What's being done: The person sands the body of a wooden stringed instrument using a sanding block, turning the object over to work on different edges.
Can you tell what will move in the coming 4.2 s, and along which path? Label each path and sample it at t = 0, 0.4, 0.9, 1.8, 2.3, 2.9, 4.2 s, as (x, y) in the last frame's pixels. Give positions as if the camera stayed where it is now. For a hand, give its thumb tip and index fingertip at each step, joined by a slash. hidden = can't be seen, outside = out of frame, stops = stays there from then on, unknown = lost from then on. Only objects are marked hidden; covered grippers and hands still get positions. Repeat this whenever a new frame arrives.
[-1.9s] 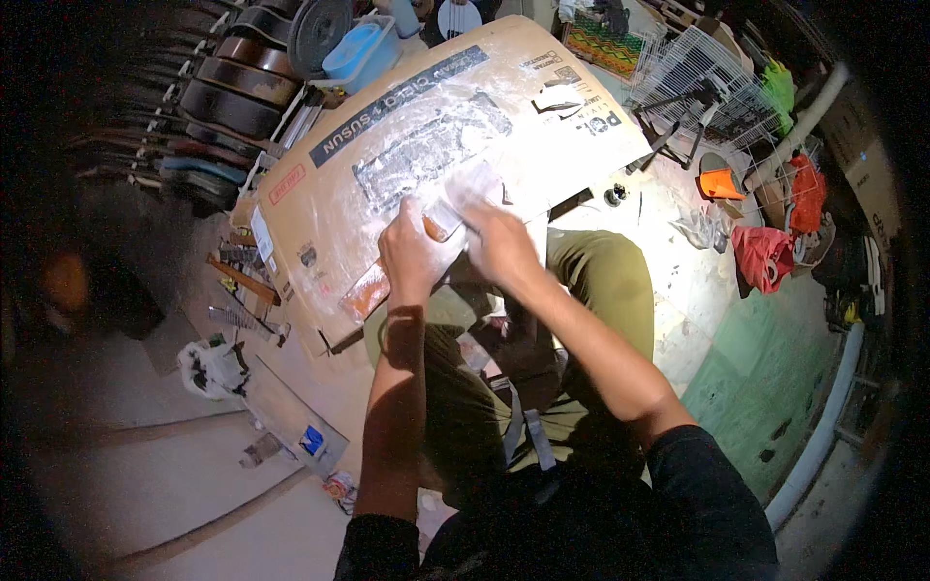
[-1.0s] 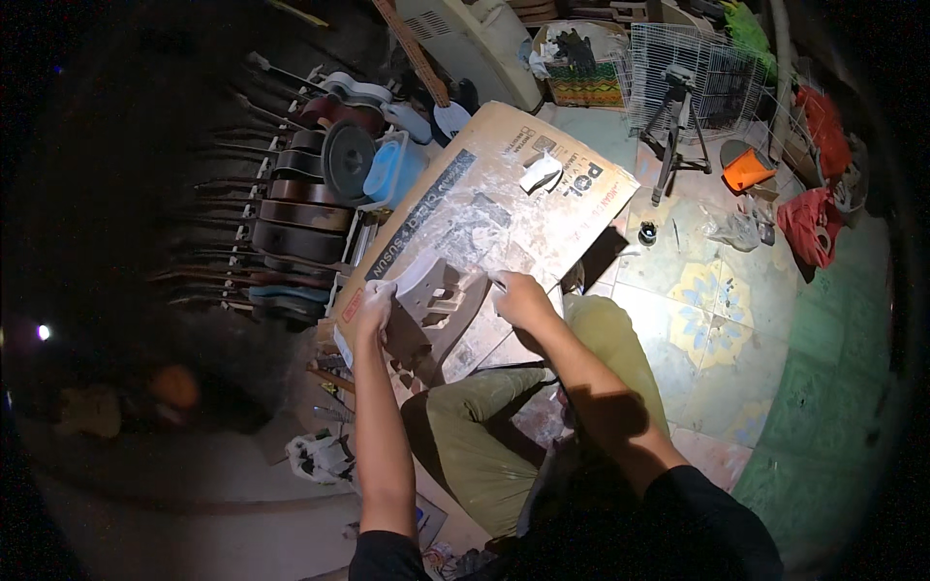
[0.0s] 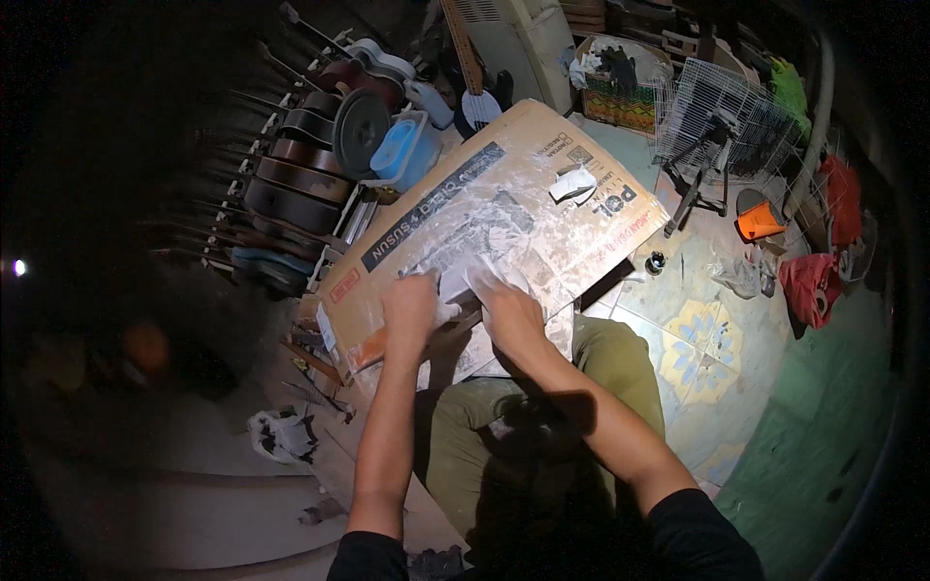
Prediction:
folded grey sandpaper: (477, 276) (470, 273) (471, 270) (470, 285) (527, 270) (517, 275) (471, 278)
left hand: (441, 296)/(430, 285) (456, 303)/(433, 285) (453, 305)/(431, 289) (429, 293)/(430, 295) (445, 282)/(424, 291) (458, 267)/(427, 280) (465, 300)/(446, 278)
right hand: (492, 302)/(473, 274) (488, 297)/(471, 270) (491, 297)/(476, 270) (482, 312)/(468, 283) (531, 292)/(523, 267) (524, 293)/(511, 267) (490, 305)/(475, 277)

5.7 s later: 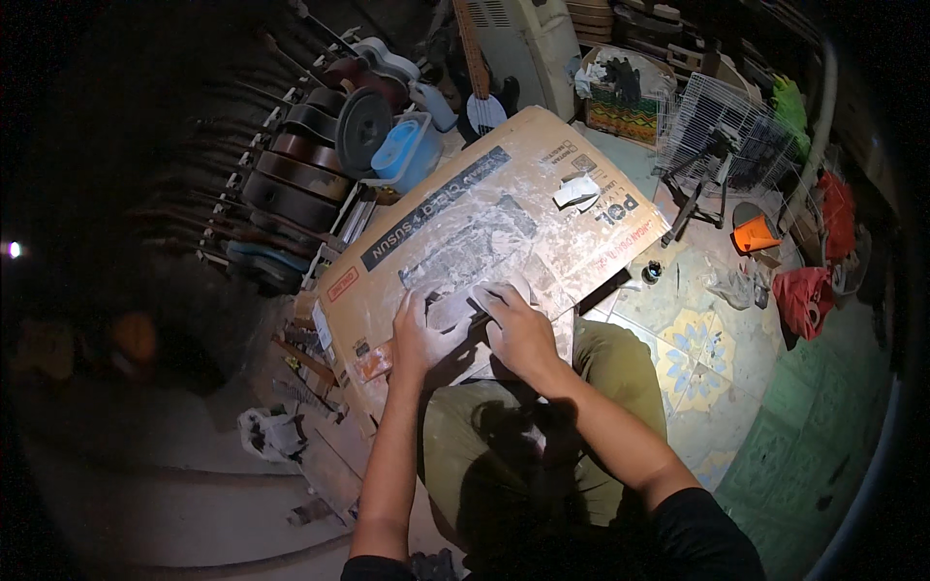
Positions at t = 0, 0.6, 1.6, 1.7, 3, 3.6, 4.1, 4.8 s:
wooden guitar body: (445, 322) (458, 336) (471, 340) (473, 341) (476, 339) (474, 340) stops
folded grey sandpaper: (481, 298) (479, 309) (513, 315) (516, 311) (519, 309) (508, 319) (523, 308) (494, 319)
left hand: (464, 319)/(437, 286) (474, 327)/(443, 311) (482, 332)/(467, 312) (483, 331)/(467, 311) (495, 329)/(468, 315) (495, 330)/(467, 311) (494, 330)/(467, 311) (487, 327)/(463, 327)
right hand: (499, 320)/(480, 291) (493, 335)/(476, 306) (532, 339)/(509, 306) (532, 336)/(511, 303) (537, 331)/(517, 297) (533, 335)/(512, 304) (546, 321)/(529, 290) (520, 340)/(497, 309)

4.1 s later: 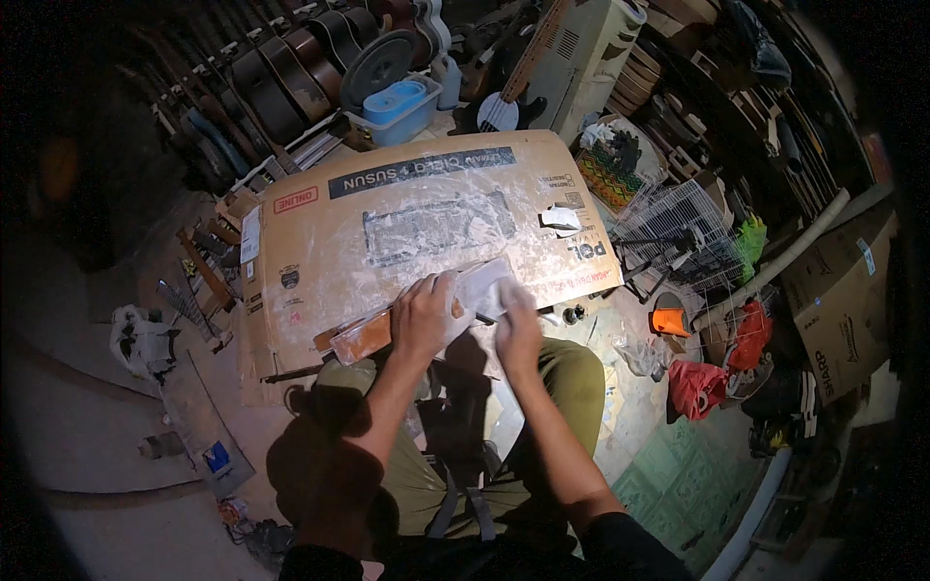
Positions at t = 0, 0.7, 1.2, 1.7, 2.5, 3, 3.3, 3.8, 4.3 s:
wooden guitar body: (442, 308) (439, 307) (436, 310) (439, 313) (444, 311) (445, 299) (439, 278) (424, 252) (427, 281)
folded grey sandpaper: (497, 296) (472, 295) (465, 291) (464, 290) (484, 281) (518, 271) (529, 272) (470, 270) (488, 272)
left hand: (466, 306)/(450, 278) (463, 300)/(442, 291) (457, 301)/(446, 292) (451, 301)/(443, 296) (458, 304)/(453, 285) (459, 303)/(434, 292) (441, 274)/(412, 266) (420, 263)/(399, 223) (425, 288)/(406, 251)
right hand: (514, 316)/(511, 282) (488, 324)/(481, 287) (480, 328)/(472, 292) (478, 336)/(466, 300) (485, 326)/(474, 289) (521, 302)/(517, 275) (524, 287)/(528, 261) (470, 312)/(469, 262) (483, 303)/(490, 255)

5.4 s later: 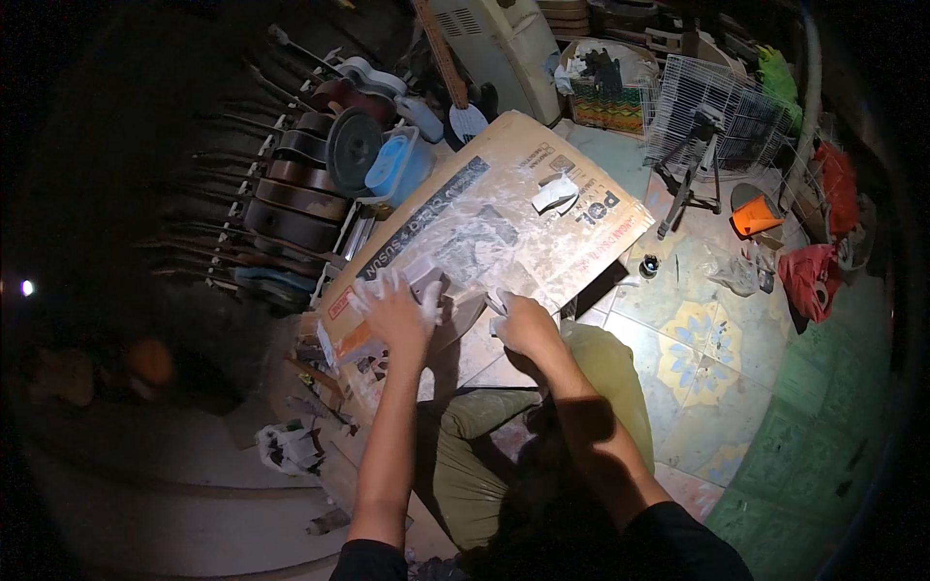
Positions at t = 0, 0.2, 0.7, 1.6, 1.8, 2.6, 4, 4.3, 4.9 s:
wooden guitar body: (433, 317) (407, 318) (420, 311) (410, 321) (422, 329) (389, 338) (395, 274) (396, 278) (374, 316)
folded grey sandpaper: (496, 301) (493, 307) (496, 305) (468, 305) (481, 299) (445, 325) (525, 269) stops
left hand: (429, 289)/(398, 273) (469, 289)/(438, 259) (418, 299)/(384, 278) (346, 296)/(359, 298) (337, 288)/(352, 291) (294, 295)/(319, 296) (377, 281)/(353, 251) (369, 284)/(354, 257) (344, 316)/(337, 298)
right hand: (499, 322)/(503, 295) (495, 326)/(500, 299) (501, 323)/(502, 303) (467, 328)/(467, 287) (477, 316)/(476, 294) (445, 356)/(437, 326) (540, 263)/(524, 271) (546, 262)/(532, 272) (551, 261)/(520, 278)

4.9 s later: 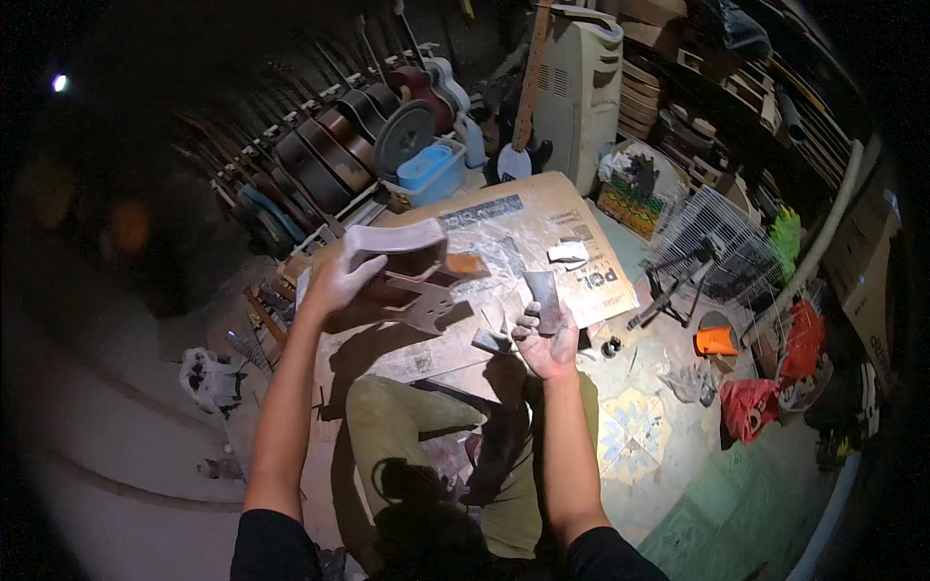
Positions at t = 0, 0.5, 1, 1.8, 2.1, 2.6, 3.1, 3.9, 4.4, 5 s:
wooden guitar body: (403, 276) (369, 303) (383, 316) (409, 305) (458, 337) (425, 299) (424, 336) (416, 350) (417, 351) (426, 351)
folded grey sandpaper: (543, 299) (529, 294) (516, 321) (514, 335) (524, 350) (496, 338) (486, 312) (500, 328) (511, 337) (524, 325)
left hand: (379, 263)/(374, 246) (361, 298)/(350, 264) (386, 325)/(370, 285) (425, 343)/(402, 304) (468, 380)/(441, 345) (441, 332)/(418, 298) (421, 372)/(403, 317) (444, 391)/(425, 329) (452, 395)/(437, 335) (458, 400)/(442, 337)
right hand: (563, 298)/(535, 300) (527, 309)/(533, 291) (515, 331)/(516, 325) (506, 337)/(506, 339) (506, 355)/(511, 353) (482, 344)/(490, 341) (467, 314)/(479, 316) (485, 327)/(501, 336) (496, 327)/(512, 340) (498, 328)/(516, 341)

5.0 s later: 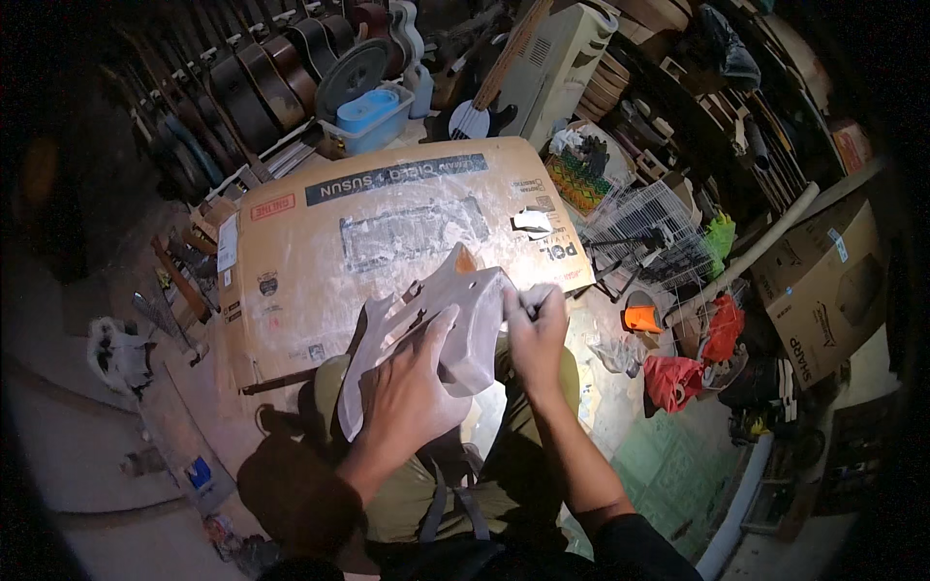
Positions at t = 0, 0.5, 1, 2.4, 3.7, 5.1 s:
folded grey sandpaper: (529, 298) (516, 307) (519, 315) (516, 301) (520, 305) (520, 296)

